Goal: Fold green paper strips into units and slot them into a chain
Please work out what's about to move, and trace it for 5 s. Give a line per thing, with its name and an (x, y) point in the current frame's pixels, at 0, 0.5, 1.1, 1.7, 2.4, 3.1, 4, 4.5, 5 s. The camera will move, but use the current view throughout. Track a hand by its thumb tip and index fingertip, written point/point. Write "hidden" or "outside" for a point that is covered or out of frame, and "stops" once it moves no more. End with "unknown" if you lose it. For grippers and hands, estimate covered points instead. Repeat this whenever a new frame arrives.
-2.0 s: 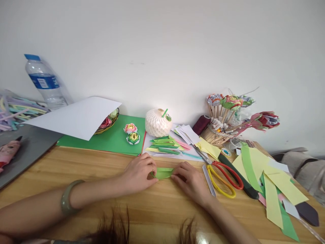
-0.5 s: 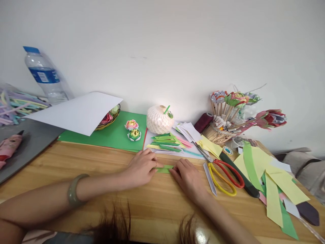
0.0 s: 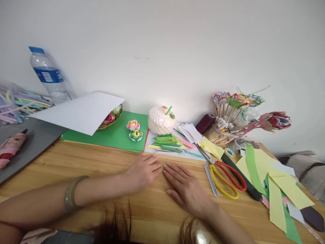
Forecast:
right hand: (169, 189)/(162, 172) (171, 190)/(163, 171) (182, 178)/(173, 172) (184, 173)/(175, 168) (187, 168)/(179, 165) (183, 171)/(175, 164) (172, 171)/(171, 175) (172, 167)/(170, 168) (172, 168)/(171, 167)

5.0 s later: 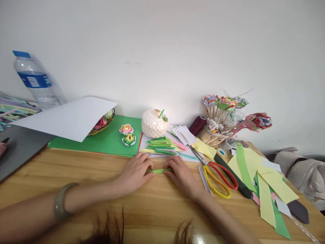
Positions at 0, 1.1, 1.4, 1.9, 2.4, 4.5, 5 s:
light green folded paper strip: (158, 171) (160, 169) (161, 169) (165, 168) (167, 170) (164, 141) (164, 141)
left hand: (152, 172)/(151, 170) (158, 168)/(153, 175) (155, 165)/(152, 171) (155, 167)/(156, 170) (155, 170)/(150, 176) unknown
right hand: (166, 171)/(165, 170) (165, 169)/(167, 181) (169, 169)/(172, 178) (174, 168)/(176, 176) (177, 171)/(180, 177) (201, 175)/(190, 174) unknown

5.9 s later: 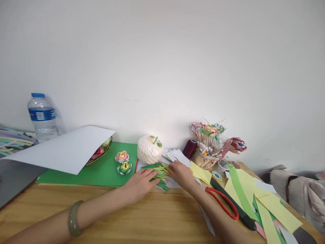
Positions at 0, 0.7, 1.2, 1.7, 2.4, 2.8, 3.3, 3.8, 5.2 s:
flat light green paper rectangle: hidden hidden hidden hidden hidden hidden (178, 155) (180, 155) (159, 212)
stack of white paper slips: (178, 157) (178, 157) (176, 156) (176, 156) (175, 152) (175, 152) (177, 148) (178, 145) (178, 157)
left hand: (148, 185)/(160, 179) (152, 186)/(163, 178) (155, 182)/(167, 176) (154, 183)/(166, 174) (155, 183)/(166, 174) (155, 184)/(165, 174) (155, 184)/(165, 174) (155, 183)/(165, 174) (149, 220)/(147, 227)
right hand: (170, 169)/(169, 170) (173, 165)/(170, 167) (173, 162)/(173, 156) (181, 158)/(180, 154) (180, 160)/(179, 155) (182, 159)/(179, 157) (181, 157)/(180, 154) (185, 153)/(184, 151) (162, 220)/(159, 224)

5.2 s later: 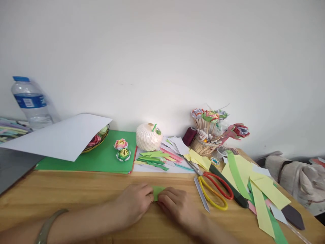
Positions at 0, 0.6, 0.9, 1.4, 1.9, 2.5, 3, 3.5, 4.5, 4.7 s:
flat light green paper rectangle: (158, 193) (162, 187) (164, 186) (164, 187) (163, 183) (186, 146) stops
light green folded paper units: (152, 155) (152, 155) (152, 155) (152, 155) (152, 155) (152, 155) (152, 155) (154, 155) (162, 149) (163, 146)
left hand: (149, 200)/(147, 206) (149, 188)/(151, 192) (148, 185)/(152, 184) (148, 186)/(154, 191) (152, 174)/(152, 184) (150, 185)/(153, 191) (149, 185)/(153, 190) (149, 185)/(154, 189) (142, 155)/(147, 155) (147, 153)/(151, 150)
right hand: (161, 201)/(158, 204) (171, 189)/(169, 190) (171, 186)/(170, 180) (172, 186)/(170, 179) (176, 182)/(175, 185) (158, 167)/(155, 166) (161, 160)/(159, 158) (164, 156)/(161, 154) (167, 154)/(163, 151) (166, 153)/(163, 149)

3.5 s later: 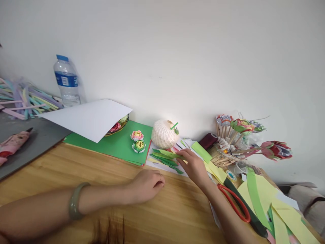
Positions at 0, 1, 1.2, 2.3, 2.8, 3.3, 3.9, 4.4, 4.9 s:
light green folded paper units: (169, 155) (179, 150) (180, 148) (172, 146) (175, 152) (176, 155) stops
dark green folded paper unit: hidden (167, 153) (169, 151) (168, 146) (169, 148) (168, 152) (167, 153) (169, 153) (170, 154)
left hand: (161, 184)/(164, 189) (157, 151)/(161, 153) (162, 151)/(166, 149) (177, 152)/(177, 152) (175, 147)/(174, 151) (177, 151)/(176, 156) (177, 152)/(177, 153) (174, 149)/(174, 147) (171, 143)/(170, 143)
right hand: (178, 158)/(176, 155) (183, 156)/(178, 153) (182, 156)/(179, 151) (178, 160)/(172, 155) (175, 160)/(170, 159) (174, 161)/(171, 161) (175, 162)/(172, 157) (174, 164)/(172, 155) (174, 164)/(171, 158)

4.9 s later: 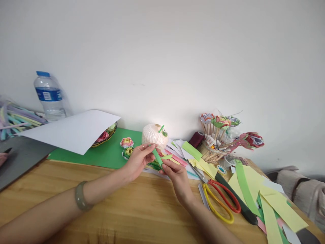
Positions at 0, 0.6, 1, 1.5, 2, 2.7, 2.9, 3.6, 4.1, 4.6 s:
light green folded paper units: (165, 157) (157, 146) (159, 152) (157, 148) (157, 148) (159, 148) (159, 148) (159, 149) (159, 149) (156, 148)
dark green folded paper unit: (157, 157) (153, 145) (153, 145) (154, 146) (155, 147) stops
left hand: (157, 145)/(157, 146) (156, 145)/(159, 145) (156, 143)/(157, 143) (155, 145)/(159, 142) (154, 145)/(160, 143) (158, 149)/(161, 149) (158, 150)/(159, 151) (160, 151)/(160, 153) (159, 152)/(164, 149) (159, 149)/(164, 148)
right hand: (162, 165)/(160, 160) (160, 153)/(158, 149) (166, 153)/(163, 153) (155, 168)/(151, 173) (157, 160)/(157, 165) (165, 153)/(163, 157) (167, 153)/(165, 156) (166, 155)/(163, 157) (164, 156)/(160, 158) (161, 158)/(157, 154)

